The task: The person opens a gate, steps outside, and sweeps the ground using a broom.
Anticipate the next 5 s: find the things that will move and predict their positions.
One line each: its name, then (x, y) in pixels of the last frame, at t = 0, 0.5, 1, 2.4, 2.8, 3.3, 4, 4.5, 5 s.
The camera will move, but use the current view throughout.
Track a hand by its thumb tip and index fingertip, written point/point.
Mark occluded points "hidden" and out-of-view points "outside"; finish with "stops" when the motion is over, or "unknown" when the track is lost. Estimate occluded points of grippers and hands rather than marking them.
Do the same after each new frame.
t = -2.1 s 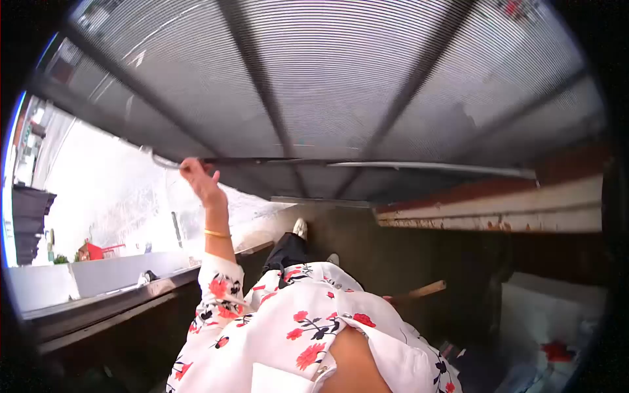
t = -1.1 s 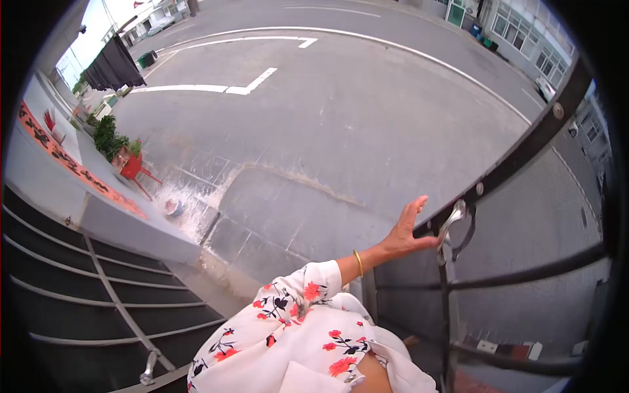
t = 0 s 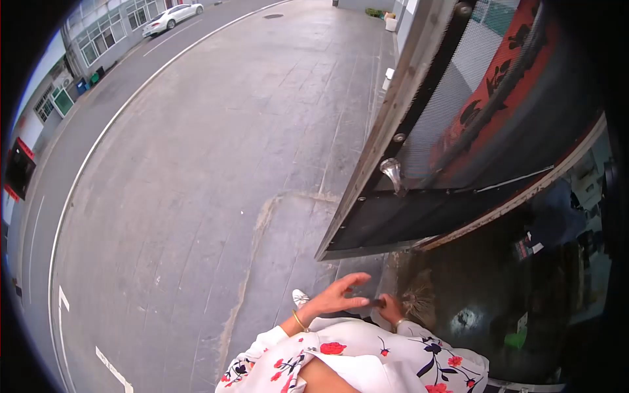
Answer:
metal barred screen door: (467, 167) (468, 206) (467, 244) (473, 282) stops
straw broom with wooden handle: (395, 306) (306, 297) (258, 305) (280, 230) (275, 218) (324, 193) (297, 177) (234, 142) (273, 135)
left hand: (363, 300)/(365, 278) (273, 278)/(275, 290) (216, 280)/(223, 295) (223, 183)/(223, 193) (194, 184)/(194, 188) (271, 177)/(267, 173) (250, 155)/(250, 155) (188, 130)/(187, 130) (235, 128)/(242, 125)
right hand: (377, 307)/(380, 304) (323, 282)/(325, 261) (340, 289)/(354, 278) (308, 242)/(297, 244) (287, 223)/(286, 225) (337, 205)/(335, 206) (308, 189)/(305, 189) (232, 146)/(232, 147) (275, 144)/(275, 145)

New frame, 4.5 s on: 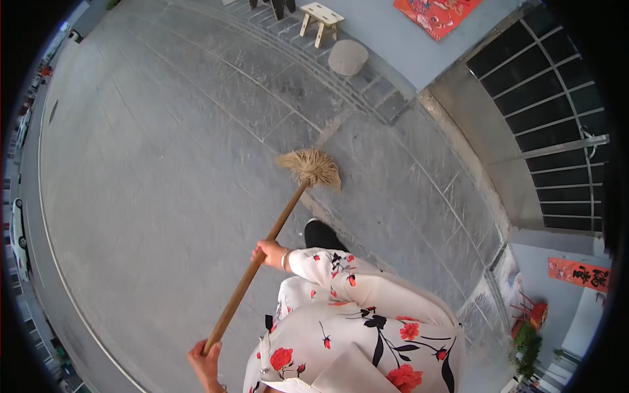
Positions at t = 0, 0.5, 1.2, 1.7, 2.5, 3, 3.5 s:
straw broom with wooden handle: (272, 236) (284, 152) (169, 218) (229, 264) (138, 205) (116, 205) (67, 197)
left hand: (220, 342)/(215, 341) (244, 221)/(240, 201) (101, 272)/(102, 255) (164, 265)/(168, 258) (78, 243)/(82, 243) (70, 233)/(72, 233) (34, 230)/(37, 232)
right hand: (261, 241)/(260, 241) (281, 160)/(282, 163) (162, 218)/(163, 221) (258, 256)/(253, 256) (150, 200)/(148, 205) (125, 209)/(125, 212) (77, 200)/(78, 203)

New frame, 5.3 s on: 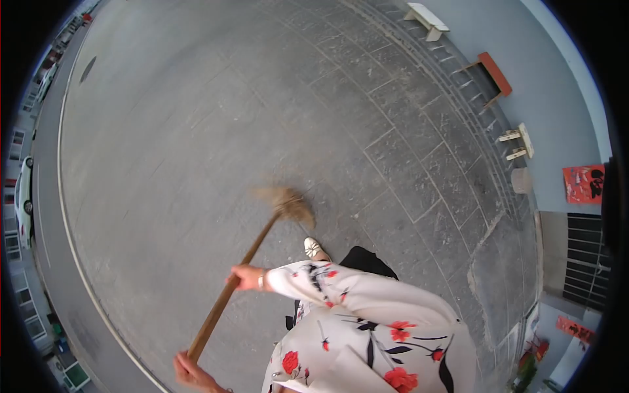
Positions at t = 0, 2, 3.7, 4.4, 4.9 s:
straw broom with wooden handle: (246, 260) (180, 79) hidden outside (172, 2)
left hand: (184, 355)/(194, 355) (118, 114)/(121, 116) unknown
right hand: (233, 269)/(231, 270) (183, 104)/(184, 103) unknown

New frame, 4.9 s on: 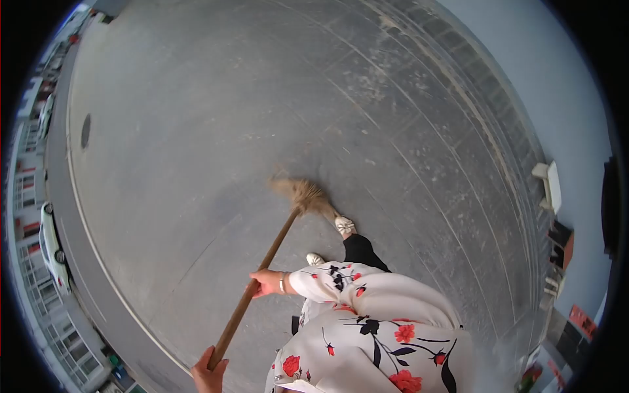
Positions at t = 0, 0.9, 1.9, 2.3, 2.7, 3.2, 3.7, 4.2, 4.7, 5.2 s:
straw broom with wooden handle: (263, 267) (227, 219) (205, 270) (161, 296) (184, 159) (158, 151) (111, 132) (173, 22) (151, 47) (129, 43)
left hand: (230, 364)/(217, 350) (207, 302)/(200, 292) (185, 339)/(179, 332) (147, 357)/(143, 352) (152, 230)/(150, 222) (104, 204)/(105, 201) (65, 170)/(66, 171) (132, 55)/(134, 55) (95, 71)/(96, 74) (86, 60)/(86, 64)
right hand: (251, 272)/(250, 281) (230, 225)/(231, 231) (211, 279)/(213, 283) (172, 298)/(175, 300) (200, 161)/(199, 167) (160, 165)/(159, 172) (115, 152)/(115, 157) (184, 29)/(183, 33) (150, 61)/(148, 68) (131, 59)/(130, 62)

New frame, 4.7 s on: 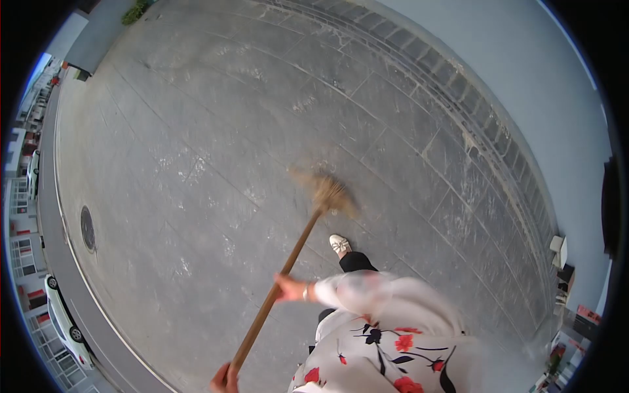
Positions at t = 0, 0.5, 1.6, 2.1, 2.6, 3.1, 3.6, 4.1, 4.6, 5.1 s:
straw broom with wooden handle: (287, 269) (229, 264) (334, 2) (320, 26) (310, 42) (304, 26) (208, 106) (163, 118) (195, 53) (114, 122)
left hand: (234, 370)/(230, 366) (191, 368)/(185, 361) (296, 32)/(286, 34) (253, 66)/(245, 67) (234, 88)/(226, 89) (270, 48)/(263, 46) (141, 147)/(136, 149) (111, 174)/(109, 172) (158, 79)/(155, 77) (76, 127)/(75, 131)
right hand: (274, 273)/(271, 282) (226, 268)/(225, 273) (331, 8)/(332, 13) (303, 33)/(303, 35) (289, 41)/(290, 44) (299, 39)/(300, 42) (197, 131)/(199, 137) (166, 136)/(167, 140) (209, 62)/(209, 67) (122, 148)/(123, 153)

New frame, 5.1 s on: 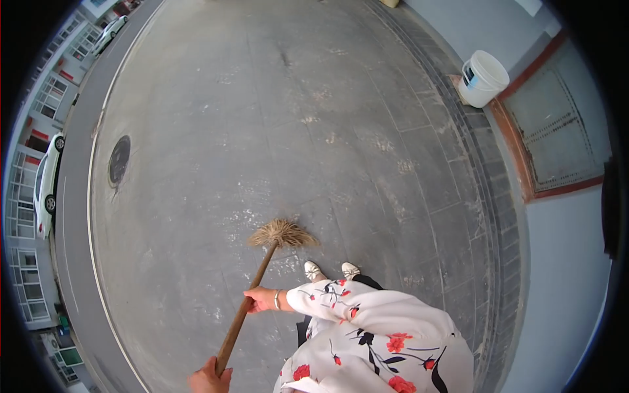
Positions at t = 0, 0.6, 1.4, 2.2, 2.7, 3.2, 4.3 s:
straw broom with wooden handle: (255, 285) (284, 187) (313, 98) (303, 25) outside outside outside
left hand: (229, 374)/(215, 363) (211, 248)/(207, 232) (260, 68)/(265, 63) (272, 2)/outside outside outside outside
right hand: (245, 294)/(244, 299) (290, 192)/(287, 197) (334, 124)/(335, 124) (313, 52)/(317, 53) (336, 15)/(336, 15) (344, 5)/(344, 6) outside

